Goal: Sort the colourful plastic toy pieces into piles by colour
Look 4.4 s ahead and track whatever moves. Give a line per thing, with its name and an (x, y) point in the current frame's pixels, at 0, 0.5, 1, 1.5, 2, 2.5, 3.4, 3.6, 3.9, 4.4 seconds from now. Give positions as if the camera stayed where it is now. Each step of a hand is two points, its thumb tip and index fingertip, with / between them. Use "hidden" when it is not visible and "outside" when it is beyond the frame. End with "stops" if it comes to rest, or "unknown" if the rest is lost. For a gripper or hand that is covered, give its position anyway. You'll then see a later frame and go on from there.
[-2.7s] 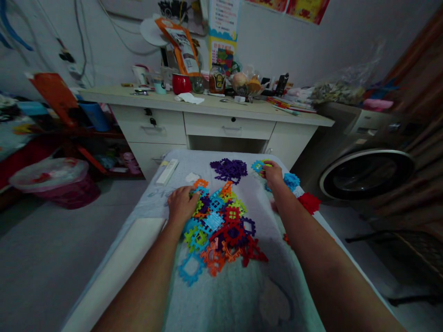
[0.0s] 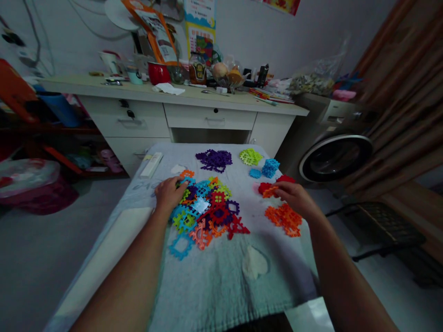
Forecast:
orange plastic piece: (270, 192) (296, 201) (287, 208) hidden hidden hidden hidden hidden hidden hidden
red square frame piece: (219, 214) (219, 214) (219, 214) (219, 214) (222, 210) (270, 182) (271, 184) (272, 185) (282, 183) (286, 183)
left hand: (186, 183)/(184, 180) (186, 183)/(184, 180) (190, 185)/(184, 180) (195, 209)/(184, 196) (196, 209)/(190, 196) stops
right hand: (274, 191)/(270, 190) (302, 203)/(301, 201) (292, 210)/(290, 207) (256, 206)/(253, 203) (232, 210)/(224, 210) (278, 185)/(274, 183) (275, 185)/(270, 185) (275, 186)/(268, 187) (280, 189)/(273, 185) (239, 203)/(237, 196)

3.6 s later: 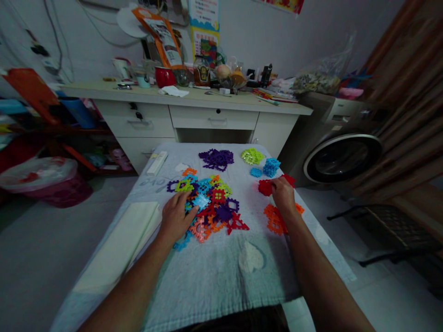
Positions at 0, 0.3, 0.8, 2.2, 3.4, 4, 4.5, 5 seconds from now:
red square frame piece: (271, 184) (281, 181) (284, 182) hidden hidden hidden hidden hidden
red window-pattern square piece: (218, 196) (218, 196) (218, 196) (267, 185) (265, 185) hidden hidden hidden
purple square frame piece: (232, 205) (232, 205) (232, 205) (232, 205) (234, 204) (226, 166) (211, 158) hidden
left hand: (196, 205)/(191, 192) (196, 205)/(191, 192) (196, 205)/(193, 192) (197, 206)/(194, 193) (203, 209)/(199, 194) (199, 201)/(194, 187) (188, 196)/(191, 188) (191, 195)/(191, 190)
right hand: (274, 185)/(267, 185) (280, 187)/(273, 183) (238, 200)/(236, 194) (273, 187)/(270, 187) (236, 212)/(233, 200) (223, 170)/(224, 167) (211, 162)/(210, 159) (210, 183)/(205, 182)

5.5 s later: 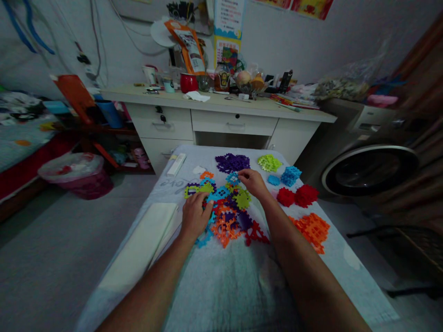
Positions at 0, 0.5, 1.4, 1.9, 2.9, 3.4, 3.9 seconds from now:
small light blue piece: (233, 178) (268, 175) (273, 178) (274, 179) (275, 180) hidden hidden
lime green square piece: (243, 198) (243, 198) (243, 198) (243, 198) (244, 203) (258, 185) hidden
right hand: (239, 178)/(237, 177) (276, 170)/(272, 170) (275, 171)/(274, 173) (260, 178)/(257, 175) (247, 201)/(247, 199) (262, 181)/(261, 179) unknown

